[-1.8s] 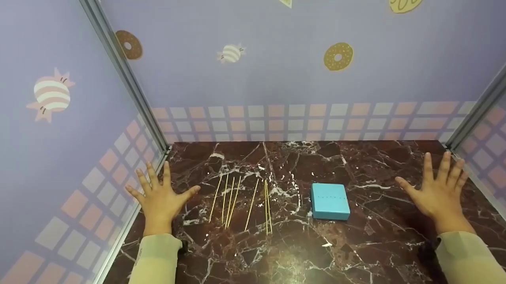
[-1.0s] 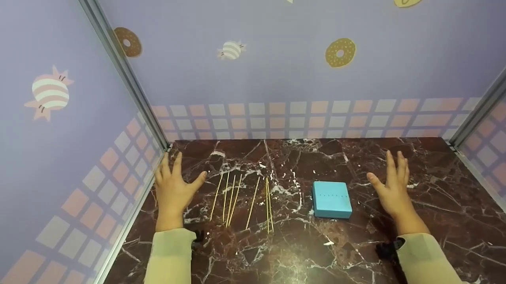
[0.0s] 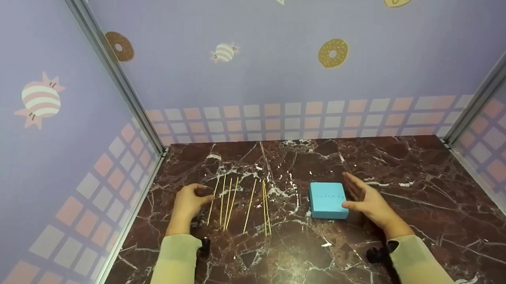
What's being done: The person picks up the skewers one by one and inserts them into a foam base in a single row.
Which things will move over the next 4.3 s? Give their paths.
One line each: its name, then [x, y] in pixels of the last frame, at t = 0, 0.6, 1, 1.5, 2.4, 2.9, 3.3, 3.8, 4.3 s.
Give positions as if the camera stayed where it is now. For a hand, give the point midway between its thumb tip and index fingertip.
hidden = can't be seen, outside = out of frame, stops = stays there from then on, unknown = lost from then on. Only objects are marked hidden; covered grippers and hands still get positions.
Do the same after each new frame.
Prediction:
thin wooden skewer: [213, 200] [213, 200] [213, 200] [211, 200] [228, 168] [255, 158] [280, 156] [304, 159] [322, 164]
left hand: [207, 189] [211, 196] [211, 196] [208, 197] [226, 176] [252, 166] [277, 163] [303, 163] [320, 164]

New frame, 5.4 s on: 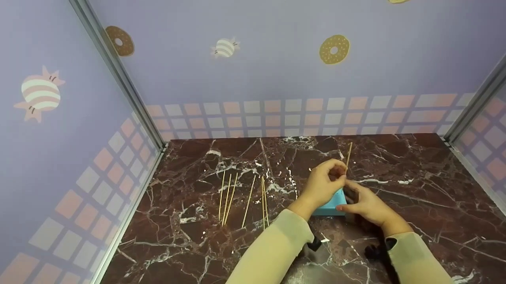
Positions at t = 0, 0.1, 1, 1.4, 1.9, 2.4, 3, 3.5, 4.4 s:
left hand: [343, 170] [344, 171] [344, 173] [344, 175] [344, 176] [342, 177] [305, 167] [267, 158] [217, 170]

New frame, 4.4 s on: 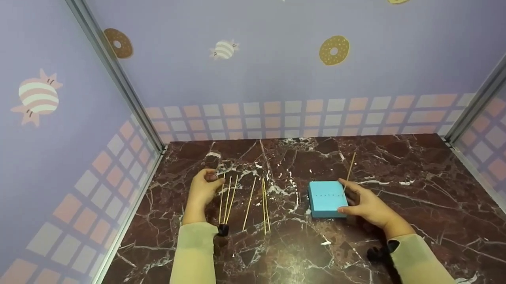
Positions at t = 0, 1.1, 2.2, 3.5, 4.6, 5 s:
thin wooden skewer: [221, 197] [218, 197] [222, 180] [257, 164] [305, 165] [323, 166]
left hand: [217, 172] [217, 190] [219, 176] [255, 161] [304, 162] [321, 163]

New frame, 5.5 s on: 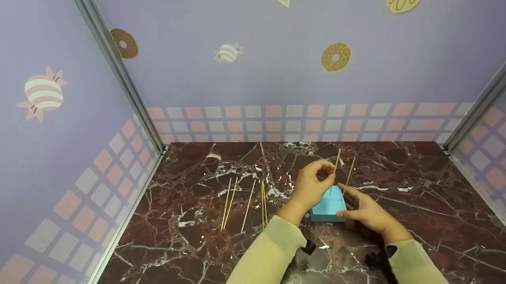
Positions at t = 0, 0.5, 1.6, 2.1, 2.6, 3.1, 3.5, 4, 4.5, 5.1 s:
thin wooden skewer: [335, 173] [340, 175] [343, 177] stops
left hand: [333, 169] [339, 171] [340, 174] [341, 174] [341, 177] [341, 177] [341, 176] [321, 170] [290, 163] [255, 160]

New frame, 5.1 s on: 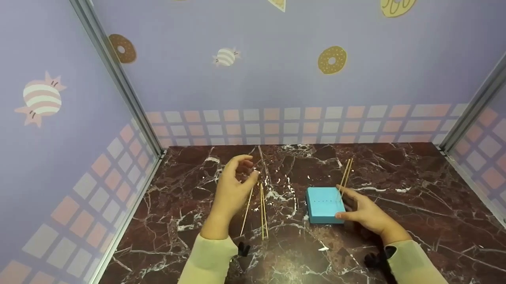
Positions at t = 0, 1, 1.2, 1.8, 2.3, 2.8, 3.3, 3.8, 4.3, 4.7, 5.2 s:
thin wooden skewer: [225, 207] [225, 207] [225, 207] [224, 207] [222, 207] [224, 197] [239, 183] [259, 177] [273, 174] [292, 165] [309, 164]
left hand: [254, 162] [222, 184] [222, 190] [222, 198] [220, 200] [223, 190] [237, 181] [256, 178] [271, 175] [290, 165] [307, 160]

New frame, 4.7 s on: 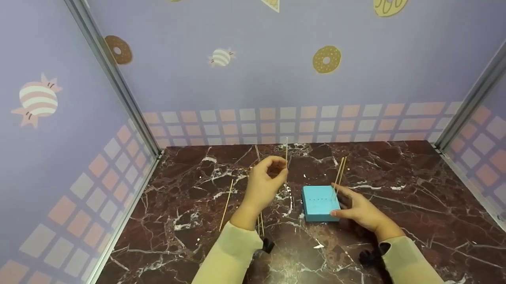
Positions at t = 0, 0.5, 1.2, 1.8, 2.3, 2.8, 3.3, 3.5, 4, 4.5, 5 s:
thin wooden skewer: [286, 163] [302, 163] [323, 169] [330, 173] [331, 176] stops
left hand: [285, 164] [302, 159] [322, 164] [328, 170] [329, 172] [329, 174] [329, 176] [328, 176] [326, 178] [294, 172] [250, 162]

